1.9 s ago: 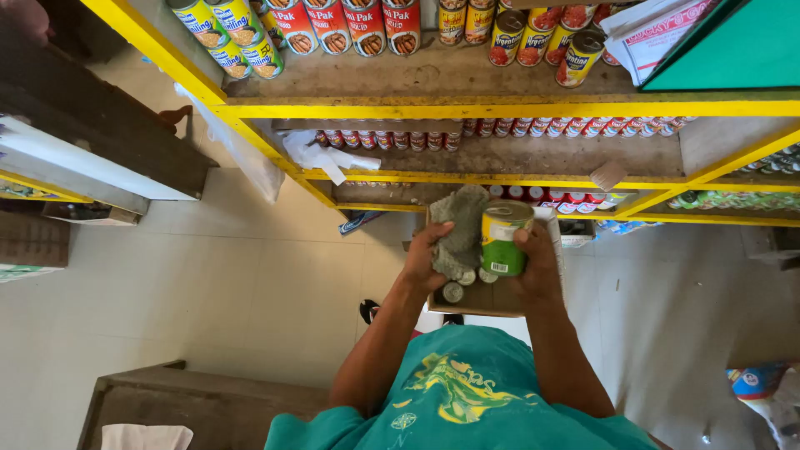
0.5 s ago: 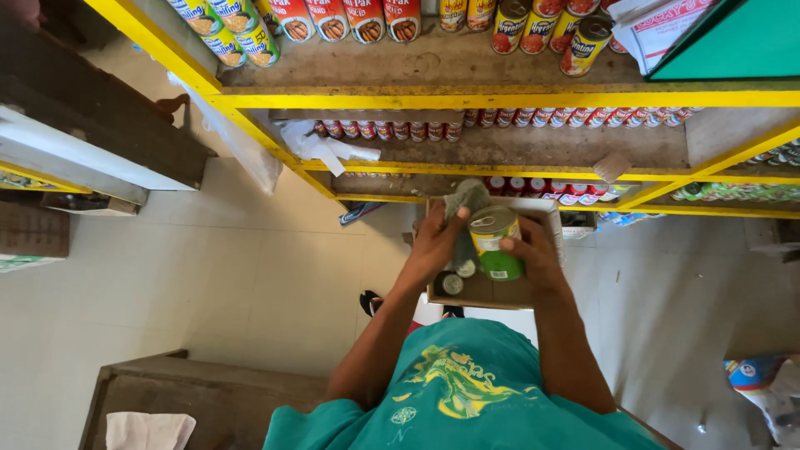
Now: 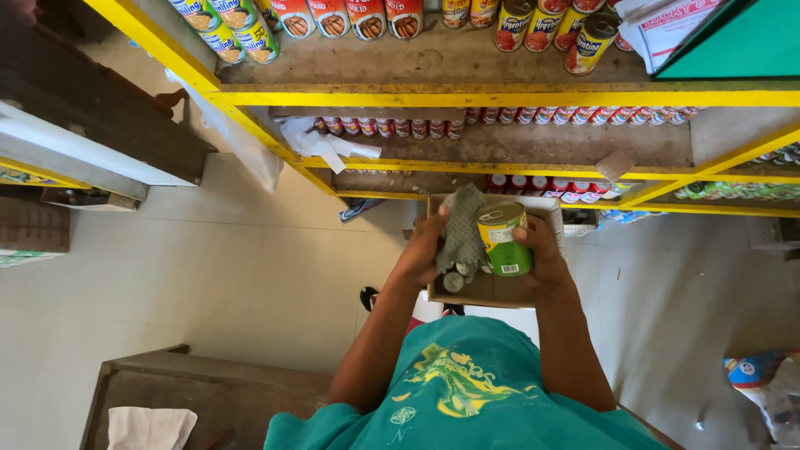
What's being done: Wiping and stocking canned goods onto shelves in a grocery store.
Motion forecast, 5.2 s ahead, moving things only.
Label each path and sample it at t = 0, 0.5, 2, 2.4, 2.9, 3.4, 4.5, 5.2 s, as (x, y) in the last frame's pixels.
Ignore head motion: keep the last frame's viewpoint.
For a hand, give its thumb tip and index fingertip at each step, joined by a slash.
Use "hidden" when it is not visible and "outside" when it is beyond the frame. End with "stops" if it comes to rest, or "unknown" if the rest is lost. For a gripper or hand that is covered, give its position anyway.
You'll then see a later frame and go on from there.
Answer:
green and yellow food can: (505, 240) (521, 241) (503, 223) (505, 226) (531, 215) (558, 211) (537, 203) (530, 209)
grey-green wiping cloth: (461, 230) (478, 229) (461, 205) (480, 207) (490, 229) (510, 214) (488, 214) (483, 217)
left hand: (442, 204)/(464, 212) (462, 223)/(461, 211) (457, 209)/(454, 206) (480, 216)/(479, 201) (423, 268)/(424, 247) (337, 385)/(333, 385) (370, 320)/(361, 323) (480, 215)/(485, 201)
right hand: (514, 228)/(495, 218) (534, 244)/(518, 209) (516, 208)/(508, 205) (528, 215)/(510, 204) (559, 201)/(537, 195) (586, 198)/(565, 185) (565, 191)/(540, 187) (554, 195)/(536, 189)

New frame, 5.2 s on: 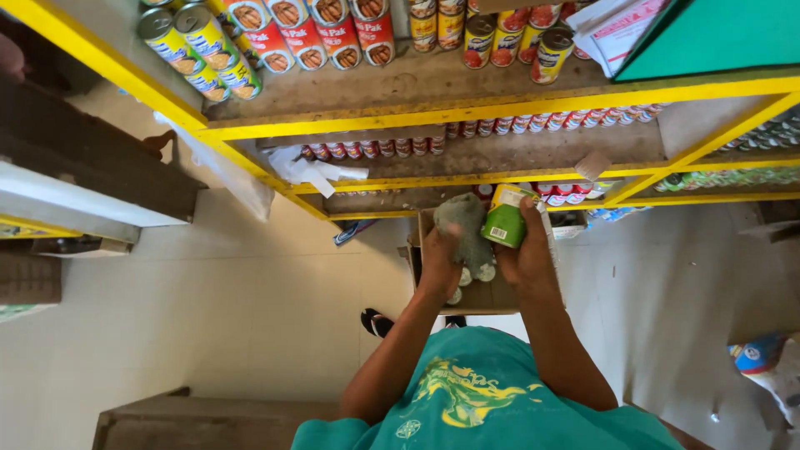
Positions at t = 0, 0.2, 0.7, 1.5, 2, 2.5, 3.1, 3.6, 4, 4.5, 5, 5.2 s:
green and yellow food can: (508, 216) (492, 220) (503, 221) (502, 228) (507, 234) (514, 219) (514, 221) (492, 221) (508, 227) (504, 233) (501, 222) (504, 219)
grey-green wiping cloth: (464, 229) (447, 223) (488, 219) (494, 216) (494, 203) (487, 232) (497, 227) (467, 211) (488, 214) (474, 219) (466, 223) (492, 218)
left hand: (461, 227)/(464, 213) (448, 217)/(452, 216) (496, 244)/(481, 208) (489, 238)/(483, 213) (497, 220)/(495, 188) (495, 250)/(485, 226) (490, 245)/(487, 212) (469, 234)/(459, 204) (482, 234)/(491, 208) (478, 216)/(486, 240) (473, 242)/(475, 230) (483, 241)/(477, 202)
right hand: (527, 201)/(511, 197) (511, 210)/(500, 212) (510, 217)/(494, 221) (533, 212)/(507, 202) (530, 222)/(498, 216) (553, 206)/(514, 187) (541, 218)/(510, 195) (511, 207)/(497, 208) (523, 218)/(496, 208) (537, 209)/(507, 200) (533, 206)/(513, 190) (526, 212)/(502, 193)

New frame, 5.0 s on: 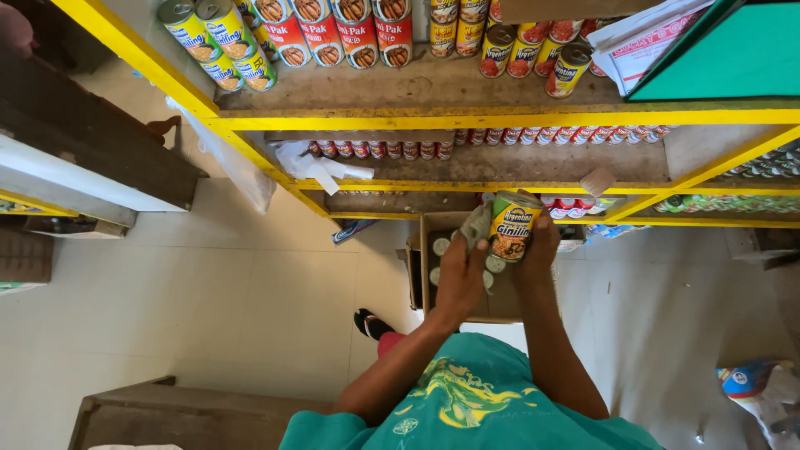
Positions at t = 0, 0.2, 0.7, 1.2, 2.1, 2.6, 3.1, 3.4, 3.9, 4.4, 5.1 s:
green and yellow food can: (512, 228) (515, 225) (519, 234) (489, 229) (506, 237) (515, 233) (516, 237) (512, 241) (519, 261) (503, 254) (493, 256)
grey-green wiping cloth: (476, 226) (505, 223) (485, 224) (461, 226) (478, 212) (490, 228) (477, 234) (480, 233) (497, 267) (475, 237) (483, 248)
left hand: (483, 245)/(485, 233) (494, 246)/(491, 206) (498, 235)/(494, 204) (465, 226)/(471, 214) (484, 213)/(501, 217) (484, 235)/(483, 207) (480, 236)/(491, 237) (486, 236)/(493, 222) (484, 281)/(513, 267) (465, 254)/(467, 224) (470, 263)/(493, 243)
right hand: (546, 214)/(526, 196) (539, 220)/(515, 199) (531, 247)/(530, 205) (517, 213)/(503, 206) (534, 234)/(510, 229) (536, 229)/(525, 213) (534, 245)/(541, 217) (501, 268)/(526, 216) (501, 253)/(515, 232) (483, 291)/(508, 232) (468, 274)/(489, 230)

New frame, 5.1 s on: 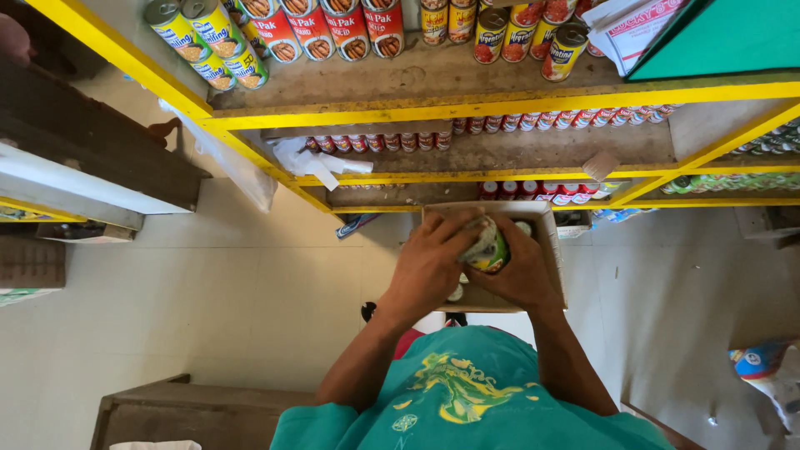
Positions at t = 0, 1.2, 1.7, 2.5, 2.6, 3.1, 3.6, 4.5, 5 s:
grey-green wiping cloth: (476, 239) (450, 230) (465, 245) (468, 244) (470, 252) (473, 262) (448, 244) (456, 255) (481, 263)
left hand: (464, 254)/(486, 233) (447, 244)/(449, 225) (447, 255)/(466, 236) (446, 251)/(470, 237) (443, 261)/(475, 250) (452, 259)/(478, 255) (432, 250)/(452, 231) (437, 262)/(456, 240) (474, 265)/(491, 252)
right hand: (464, 265)/(483, 221) (474, 269)/(488, 220) (466, 259)/(487, 213) (455, 250)/(482, 217) (455, 247)/(476, 217) (462, 248)/(483, 216) (455, 252)/(475, 222) (450, 258)/(480, 220) (454, 270)/(474, 224)

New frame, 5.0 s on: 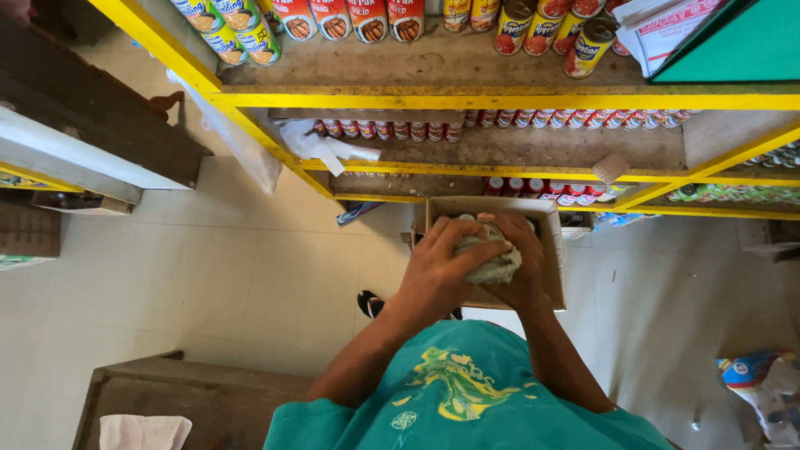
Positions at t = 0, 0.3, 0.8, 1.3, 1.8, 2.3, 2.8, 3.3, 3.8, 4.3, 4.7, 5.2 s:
green and yellow food can: (496, 245) (497, 253) (502, 247) (498, 247) (491, 241) (495, 241) (494, 240) (490, 233) (500, 233) (506, 227) (510, 231) (515, 232)
grey-green wiping cloth: (492, 259) (470, 236) (503, 255) (467, 245) (480, 267) (492, 264) (475, 268) (493, 266) (468, 249) (470, 240) (455, 233) (478, 224)
left hand: (486, 261)/(504, 248) (463, 238)/(479, 222) (498, 261)/(509, 248) (454, 242)/(472, 237) (469, 265)/(490, 262) (474, 271)/(494, 252) (447, 273)/(474, 254) (463, 282)/(490, 246) (443, 270)/(468, 238) (457, 240)/(464, 229) (463, 244)/(464, 236) (479, 241)/(495, 226)
right hand: (463, 265)/(487, 219) (465, 254)/(502, 221) (486, 234)/(497, 214) (465, 251)/(501, 220) (464, 249)/(495, 214) (463, 245)/(494, 215) (471, 242)/(501, 215) (465, 241)/(496, 209) (473, 237)/(505, 205) (492, 232)/(499, 208) (534, 219)/(518, 206) (555, 217)/(517, 191)

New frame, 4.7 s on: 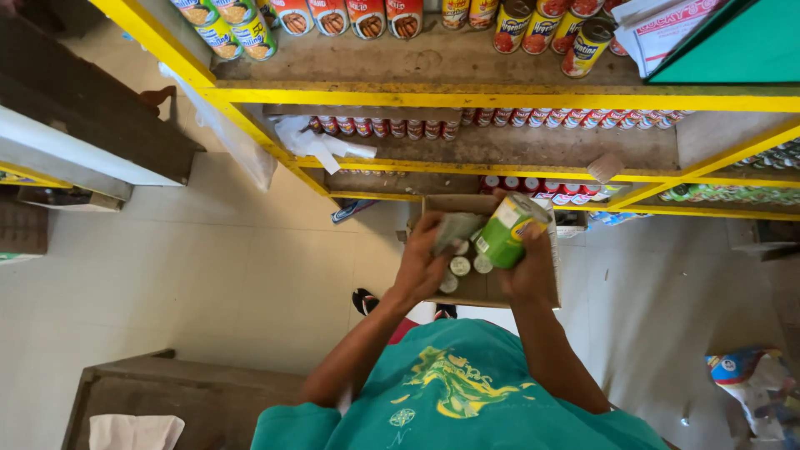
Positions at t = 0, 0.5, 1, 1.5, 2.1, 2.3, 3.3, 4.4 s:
green and yellow food can: (510, 230) (515, 231) (521, 208) (516, 214) (522, 214) (525, 215) (540, 211) (545, 217)
grey-green wiping cloth: (455, 231) (479, 223) (509, 231) (450, 198) (507, 221) (504, 245) (500, 217) (467, 211)
left hand: (463, 243)/(464, 235) (479, 240)/(496, 225) (519, 266)/(502, 245) (450, 214)/(441, 203) (495, 233)/(511, 223) (488, 251)/(515, 249) (481, 236)/(500, 212) (448, 232)/(477, 204)
right hand: (534, 219)/(518, 205) (555, 216)/(517, 190) (561, 199)/(517, 199) (554, 203)/(510, 198) (555, 211)/(523, 205) (563, 209)/(520, 201) (574, 214)/(545, 199) (592, 214)/(558, 200)

